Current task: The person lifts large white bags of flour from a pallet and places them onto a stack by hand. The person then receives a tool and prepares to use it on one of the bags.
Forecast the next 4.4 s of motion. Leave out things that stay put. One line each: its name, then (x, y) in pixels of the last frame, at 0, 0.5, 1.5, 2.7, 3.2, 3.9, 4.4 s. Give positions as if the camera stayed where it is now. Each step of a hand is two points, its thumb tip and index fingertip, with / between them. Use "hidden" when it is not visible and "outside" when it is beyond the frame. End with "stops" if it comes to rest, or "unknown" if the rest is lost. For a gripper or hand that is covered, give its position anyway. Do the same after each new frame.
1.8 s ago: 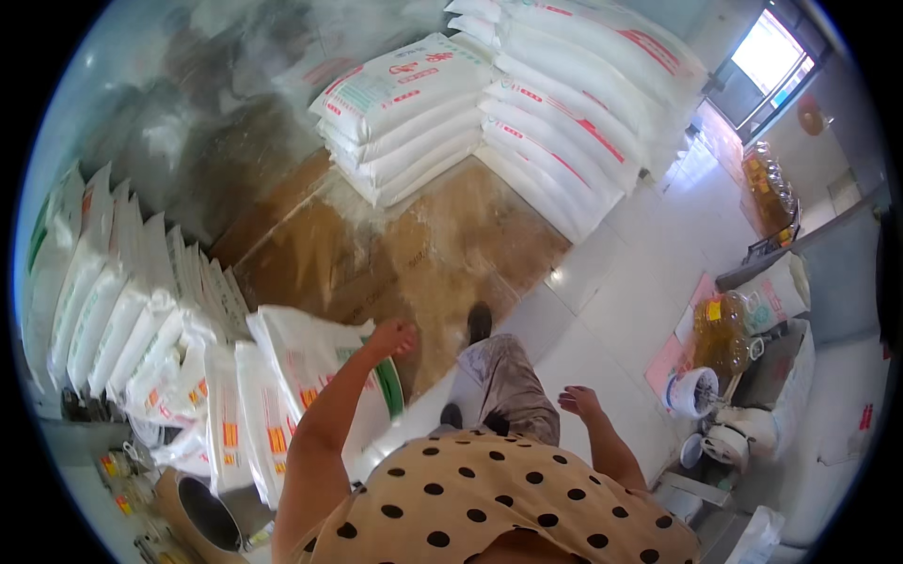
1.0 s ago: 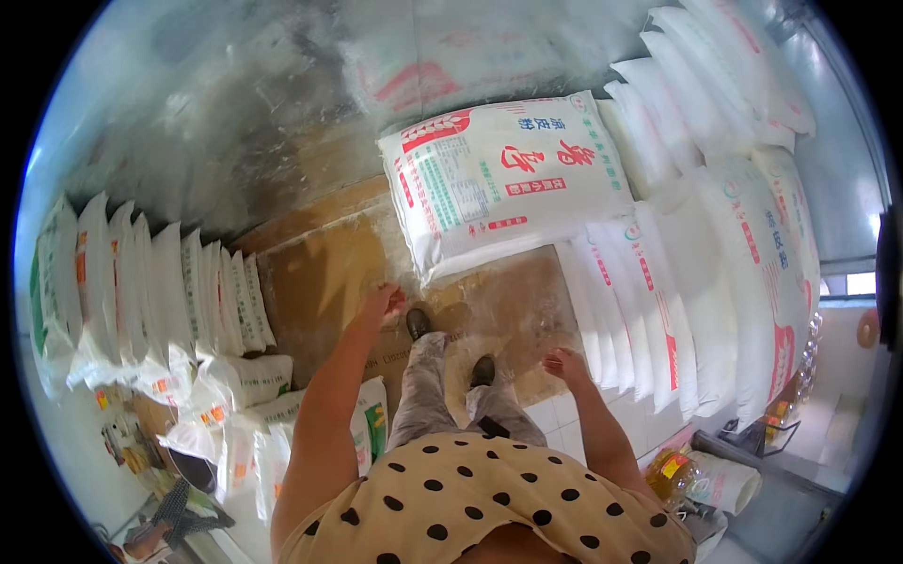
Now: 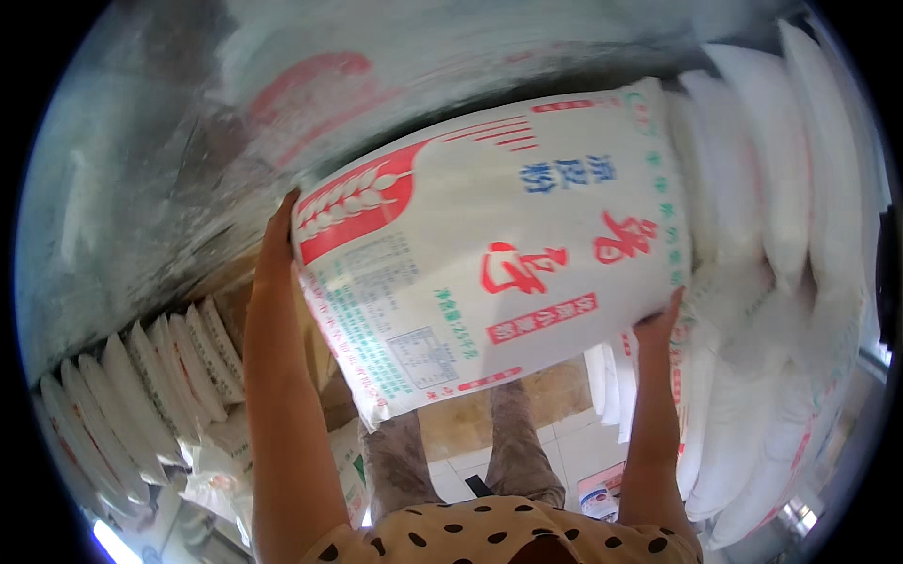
white flour bag with red print: (487, 247) (464, 276) (356, 358) (213, 380) (215, 292) (232, 292) (232, 292)
white flour bag with red print: (462, 241) (462, 241) (462, 241) (462, 241) (462, 241) (462, 241) (498, 252)
left hand: (299, 190)/(318, 195) (300, 280)/(309, 282) (297, 273)/(301, 273) (160, 360)/(167, 361) (151, 293)/(163, 285) (308, 323)/(316, 323) (343, 328)/(371, 318)
right hand: (685, 289)/(665, 273) (679, 255)/(665, 241) (468, 399)/(457, 380) (282, 389)/(290, 385) (244, 213)/(265, 220) (549, 347)/(539, 353) (649, 286)/(639, 271)

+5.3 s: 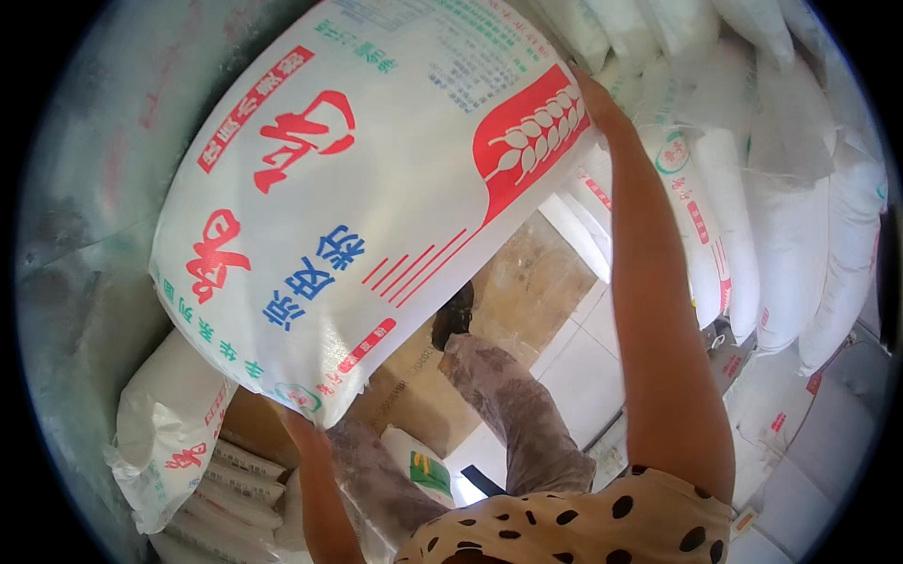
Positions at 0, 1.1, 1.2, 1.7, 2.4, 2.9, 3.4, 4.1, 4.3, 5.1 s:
white flour bag with red print: (360, 197) (354, 230) (350, 232) (391, 279) (446, 415) (384, 510) (241, 460) (239, 453) stops
white flour bag with red print: hidden (360, 120) (360, 120) (360, 120) (360, 120) (360, 120) (360, 120) (360, 120) (371, 162) (395, 183)
left hand: (284, 392)/(291, 378) (227, 384)/(234, 374) (212, 373)/(221, 367) (304, 366)/(306, 365) (430, 488)/(424, 478) outside (220, 524)/(222, 520) (269, 396)/(251, 386) (217, 232)/(205, 226) (268, 296)/(282, 292)
right hand: (572, 63)/(562, 76) (515, 231)/(521, 237) (492, 295)/(497, 290) (386, 134)/(404, 101) (496, 405)/(504, 378) (478, 535)/(476, 485) (187, 466)/(197, 440) (427, 319)/(422, 327) (424, 303)/(415, 308) (466, 293)/(450, 284)

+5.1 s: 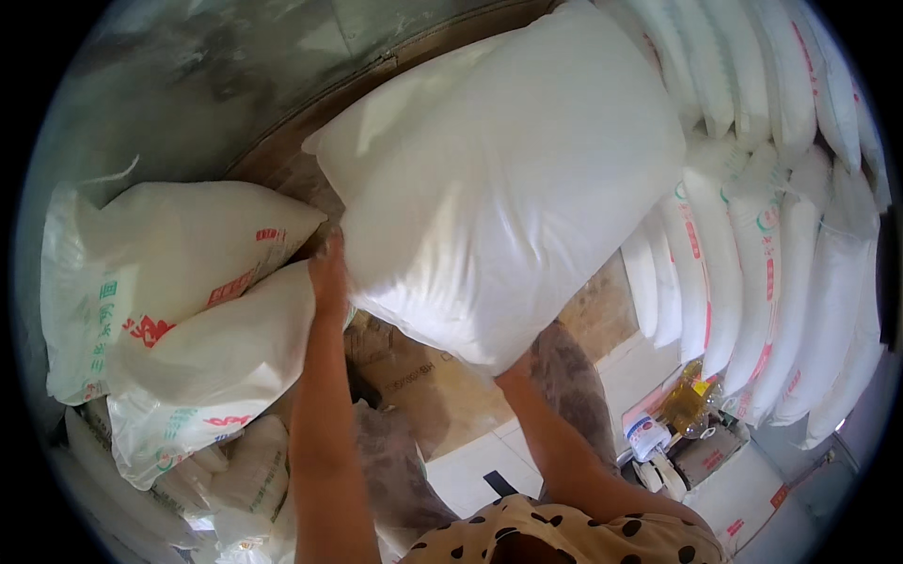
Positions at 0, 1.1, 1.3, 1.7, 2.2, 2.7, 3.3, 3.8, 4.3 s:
white flour bag with red print: (494, 190) (483, 450) (476, 460) (440, 454) (325, 427) (322, 411) stops
white flour bag with red print: hidden (495, 137) (495, 137) (495, 137) (495, 137) (495, 137) (495, 137) (510, 177) (523, 156)
left hand: (334, 228)/(345, 232) outside outside/(388, 558) outside/(361, 553) (239, 517)/(249, 504) (288, 522)/(298, 512) (612, 284)/(619, 285) (604, 244)/(613, 245) (648, 195)/(651, 187)
right hand: (519, 324)/(504, 309) (640, 522)/(639, 502) (600, 521)/(601, 493) (526, 474)/(529, 467) (337, 426)/(360, 428) (612, 353)/(614, 367) (650, 128)/(647, 138) (637, 116)/(629, 122) (673, 153)/(677, 169)

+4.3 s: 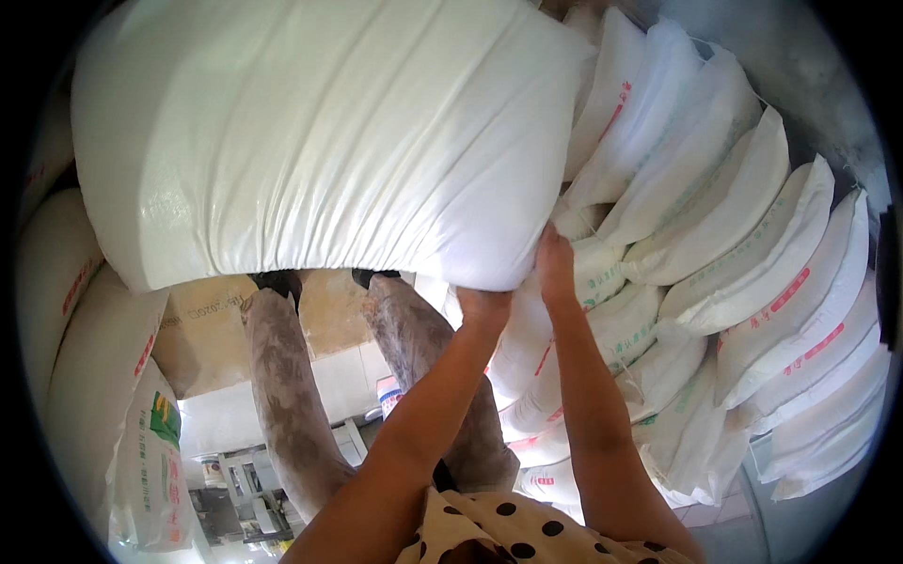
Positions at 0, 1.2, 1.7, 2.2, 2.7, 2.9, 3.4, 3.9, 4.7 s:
white flour bag with red print: (332, 141) (272, 273) (344, 517) (340, 520) (239, 529) (180, 475) (150, 481) (164, 476) (164, 476)
white flour bag with red print: hidden (321, 55) (321, 55) (321, 55) (321, 55) (321, 55) (321, 55) (321, 55) (269, 116)
left hand: (477, 255)/(489, 242) (305, 441)/(312, 419) outside (296, 515)/(300, 509) (184, 551)/(190, 550) (144, 509)/(141, 500) (152, 548)/(153, 535) (218, 353)/(219, 350) (194, 253)/(212, 249)
right hand: (543, 225)/(534, 238) (490, 265)/(489, 272) (559, 422)/(546, 398) (489, 495)/(492, 476) (350, 530)/(352, 514) (243, 523)/(239, 503) (194, 487)/(207, 486) (395, 361)/(389, 372) (266, 252)/(246, 268)

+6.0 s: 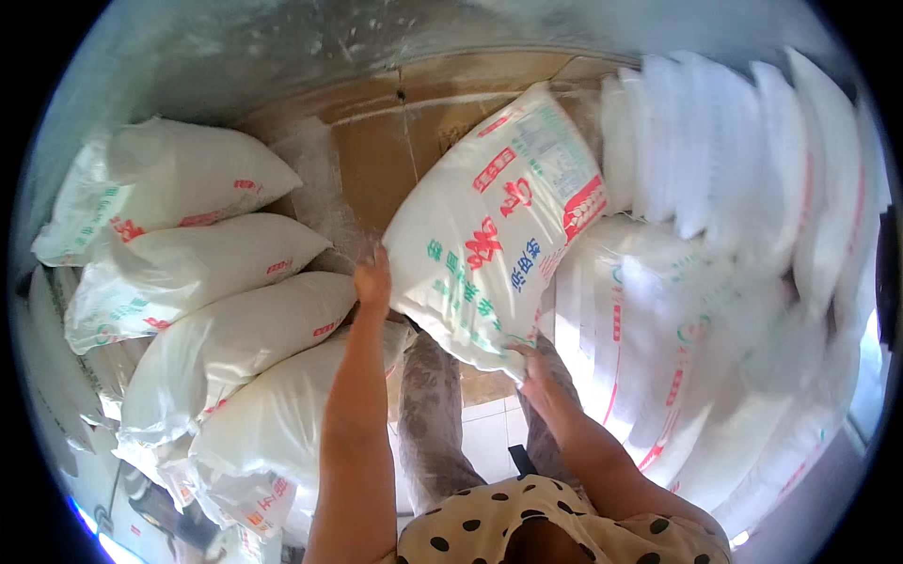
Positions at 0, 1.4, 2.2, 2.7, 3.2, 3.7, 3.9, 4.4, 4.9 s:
white flour bag with red print: (494, 233) (498, 375) (500, 377) (491, 383) (491, 400) (441, 455) (416, 442) (377, 422) (409, 410)
left hand: (381, 248)/(376, 264) (504, 469)/(535, 457) (526, 478)/(538, 479) (525, 480)/(533, 484) (461, 520)/(469, 520) outside (376, 544)/(381, 546) (324, 515)/(332, 507) (489, 553)/(485, 537)
right hand: (511, 347)/(506, 340) (535, 486)/(535, 490) (451, 448)/(460, 425) (469, 457)/(495, 457) (505, 493)/(519, 481) outside/(483, 557) (436, 528)/(453, 524) (424, 498)/(429, 490) (713, 551)/(709, 548)

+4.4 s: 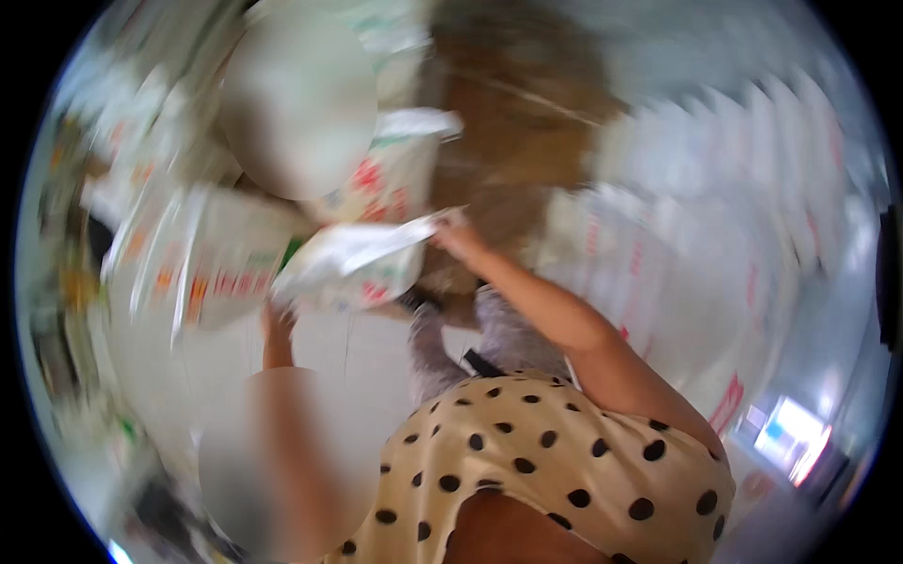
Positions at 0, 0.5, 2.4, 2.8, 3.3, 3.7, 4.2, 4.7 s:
white flour bag with red print: (353, 264) (384, 269) (384, 269) (384, 269) (384, 269) hidden hidden hidden
white flour bag with red print: hidden (740, 339) (683, 249) (576, 219) (577, 212) (591, 190) (610, 71) (562, 26)
left hand: (267, 289)/(276, 293) (513, 202)/(509, 194) (666, 133)/(657, 138) (557, 194)/(545, 199) (581, 196)/(562, 198) (577, 147)/(563, 156) (530, 30)/(518, 44) outside
right hand: (433, 218)/(434, 225) (709, 372)/(703, 368) (602, 339)/(591, 320) (567, 293)/(561, 299) (569, 302)/(547, 306) (578, 291)/(571, 308) (646, 162)/(643, 165) (598, 49)/(591, 53)

